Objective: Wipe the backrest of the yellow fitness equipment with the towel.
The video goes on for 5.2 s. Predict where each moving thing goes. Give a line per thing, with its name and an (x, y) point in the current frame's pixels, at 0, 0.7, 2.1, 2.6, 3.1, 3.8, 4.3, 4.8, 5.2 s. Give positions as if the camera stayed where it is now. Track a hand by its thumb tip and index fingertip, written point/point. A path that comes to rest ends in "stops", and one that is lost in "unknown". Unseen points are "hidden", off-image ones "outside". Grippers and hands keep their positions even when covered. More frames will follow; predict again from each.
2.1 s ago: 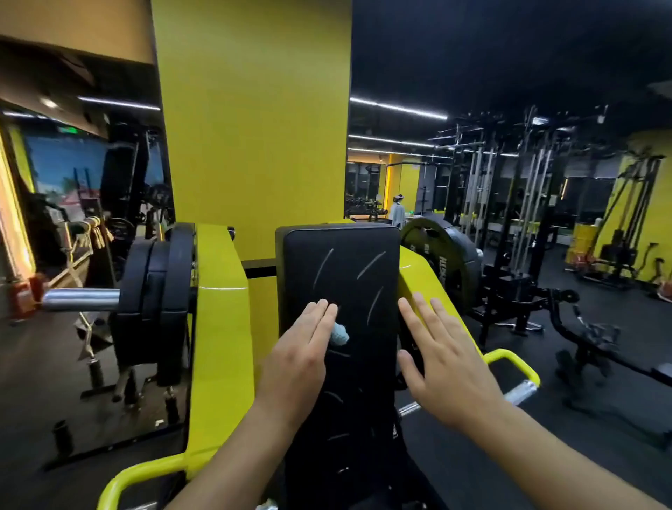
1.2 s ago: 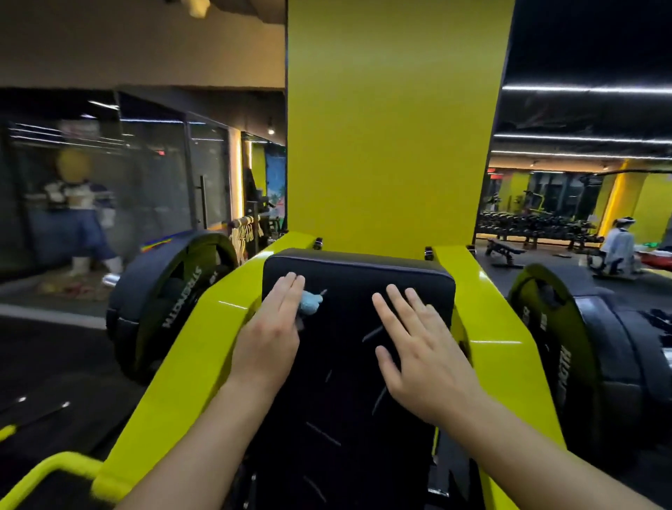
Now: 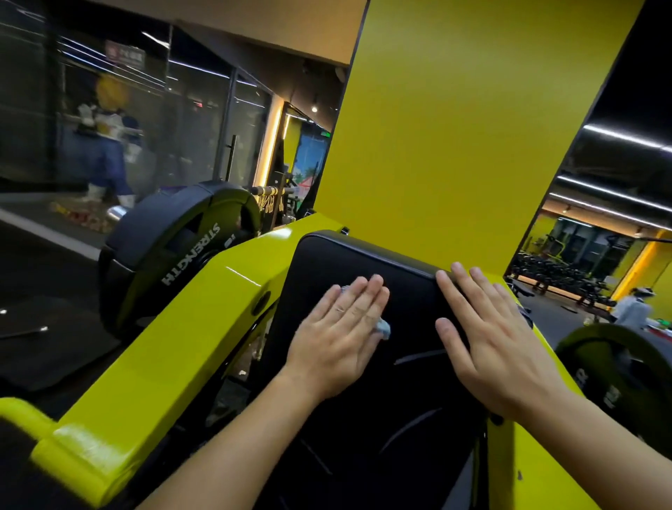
small light blue towel: (381, 328) (388, 318) (380, 295) (380, 296) (380, 297) (407, 302) (411, 327) (385, 325) (365, 323)
left hand: (374, 330)/(376, 289) (379, 321)/(378, 278) (351, 304)/(369, 268) (444, 342)/(460, 309) (371, 313)/(371, 277) (399, 317)/(398, 282) (385, 339)/(402, 305) (474, 391)/(494, 362) (354, 340)/(351, 303)
right hand: (443, 320)/(443, 270) (475, 320)/(475, 271) (481, 319)/(480, 271) (497, 319)/(494, 273) (507, 340)/(508, 290) (556, 368)/(560, 314) (530, 372)/(535, 318) (521, 369)/(522, 316) (499, 357)/(495, 306)

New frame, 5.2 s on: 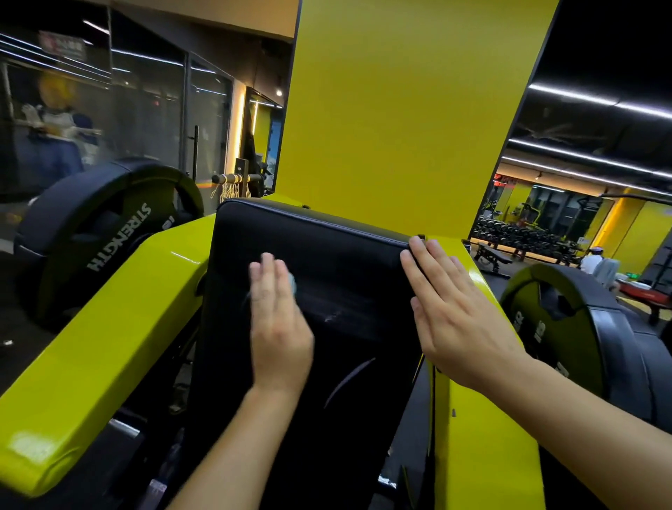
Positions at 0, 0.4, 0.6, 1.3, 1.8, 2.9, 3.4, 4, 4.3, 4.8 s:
small light blue towel: (292, 284) (336, 313) (262, 280) (232, 283) (267, 283) hidden (252, 288) (262, 301) (256, 309) (245, 322)
left hand: (283, 302)/(275, 265) (309, 314)/(321, 286) (247, 298)/(238, 264) (223, 304)/(208, 269) (241, 296)/(248, 257) (353, 339)/(351, 305) (243, 308)/(230, 271) (247, 316)/(245, 282) (357, 372)/(365, 343) (238, 339)/(228, 305)
right hand: (418, 300)/(412, 252) (409, 295)/(400, 245) (408, 295)/(399, 247) (407, 296)/(399, 246) (398, 293)/(390, 244) (401, 293)/(385, 247) (392, 307)/(371, 263) (402, 343)/(397, 293) (408, 350)/(399, 299) (408, 342)/(395, 291)

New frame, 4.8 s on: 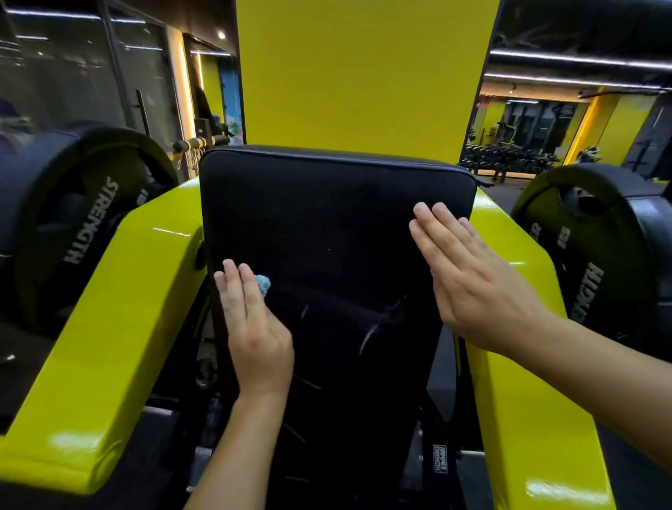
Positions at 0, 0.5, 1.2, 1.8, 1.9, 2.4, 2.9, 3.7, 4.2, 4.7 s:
small light blue towel: (261, 285) (335, 313) (374, 329) (359, 317) (356, 315) (344, 304) (268, 329) (247, 336) (346, 353) (363, 351)
left hand: (258, 304)/(239, 270) (308, 325)/(313, 291) (348, 338)/(358, 306) (439, 329)/(439, 297) (428, 333)/(435, 302) (342, 321)/(322, 294) (264, 349)/(248, 318) (237, 356)/(219, 326) (322, 357)/(332, 327) (348, 363)/(341, 334)
right hand: (441, 272)/(421, 220) (436, 255)/(409, 207) (436, 246)/(406, 207) (435, 242)/(411, 199) (435, 242)/(409, 200) (425, 264)/(393, 227) (409, 286)/(371, 253) (413, 304)/(378, 262) (412, 329)/(387, 278) (409, 355)/(392, 302)

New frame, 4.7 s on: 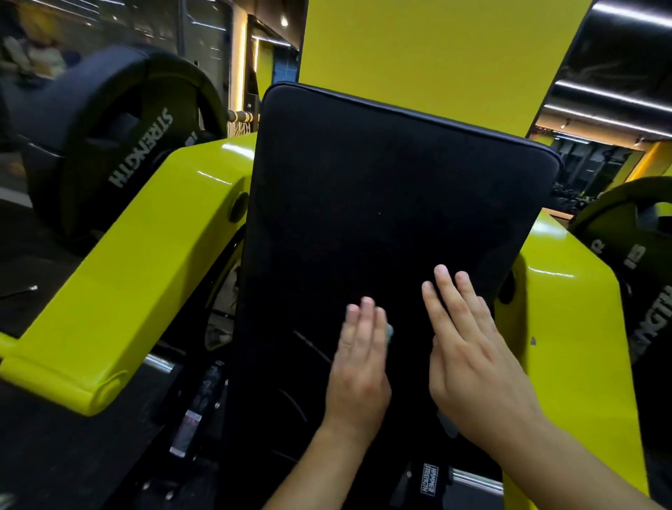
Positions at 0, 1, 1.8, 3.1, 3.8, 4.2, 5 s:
small light blue towel: (388, 333) (294, 333) (323, 329) (365, 375) (341, 378) (336, 342) (438, 392)
left hand: (370, 343)/(369, 310) (274, 340)/(282, 309) (312, 341)/(311, 312) (335, 383)/(361, 355) (305, 378)/(338, 363) (318, 351)/(318, 321) (410, 389)/(439, 373)
right hand: (440, 346)/(433, 285) (394, 373)/(417, 324) (381, 394)/(398, 354) (396, 390)/(407, 361) (403, 394)/(420, 365) (429, 427)/(448, 392) (450, 432)/(471, 400)

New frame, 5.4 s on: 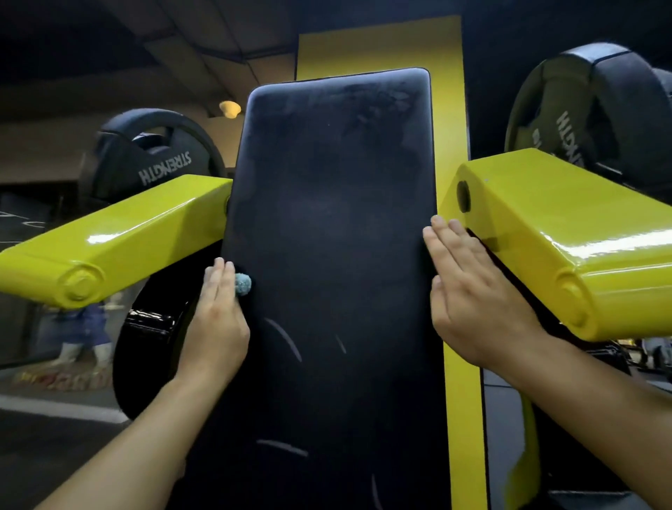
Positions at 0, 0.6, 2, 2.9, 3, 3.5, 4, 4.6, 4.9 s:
small light blue towel: (242, 284) (296, 337) (270, 338) (232, 326) (253, 321) (266, 359) (335, 367) (260, 367) (397, 440)
left hand: (222, 303)/(222, 267) (261, 357)/(279, 310) (237, 356)/(259, 312) (214, 341)/(209, 301) (241, 339)/(229, 302) (237, 377)/(253, 329) (313, 389)/(318, 339) (244, 392)/(238, 348) (361, 445)/(391, 401)
right hand: (442, 281)/(434, 229) (393, 304)/(377, 262) (391, 310)/(379, 265) (390, 310)/(379, 265) (390, 310)/(380, 265) (390, 311)/(379, 265) (391, 310)/(379, 264) (393, 329)/(381, 279) (403, 349)/(388, 300)

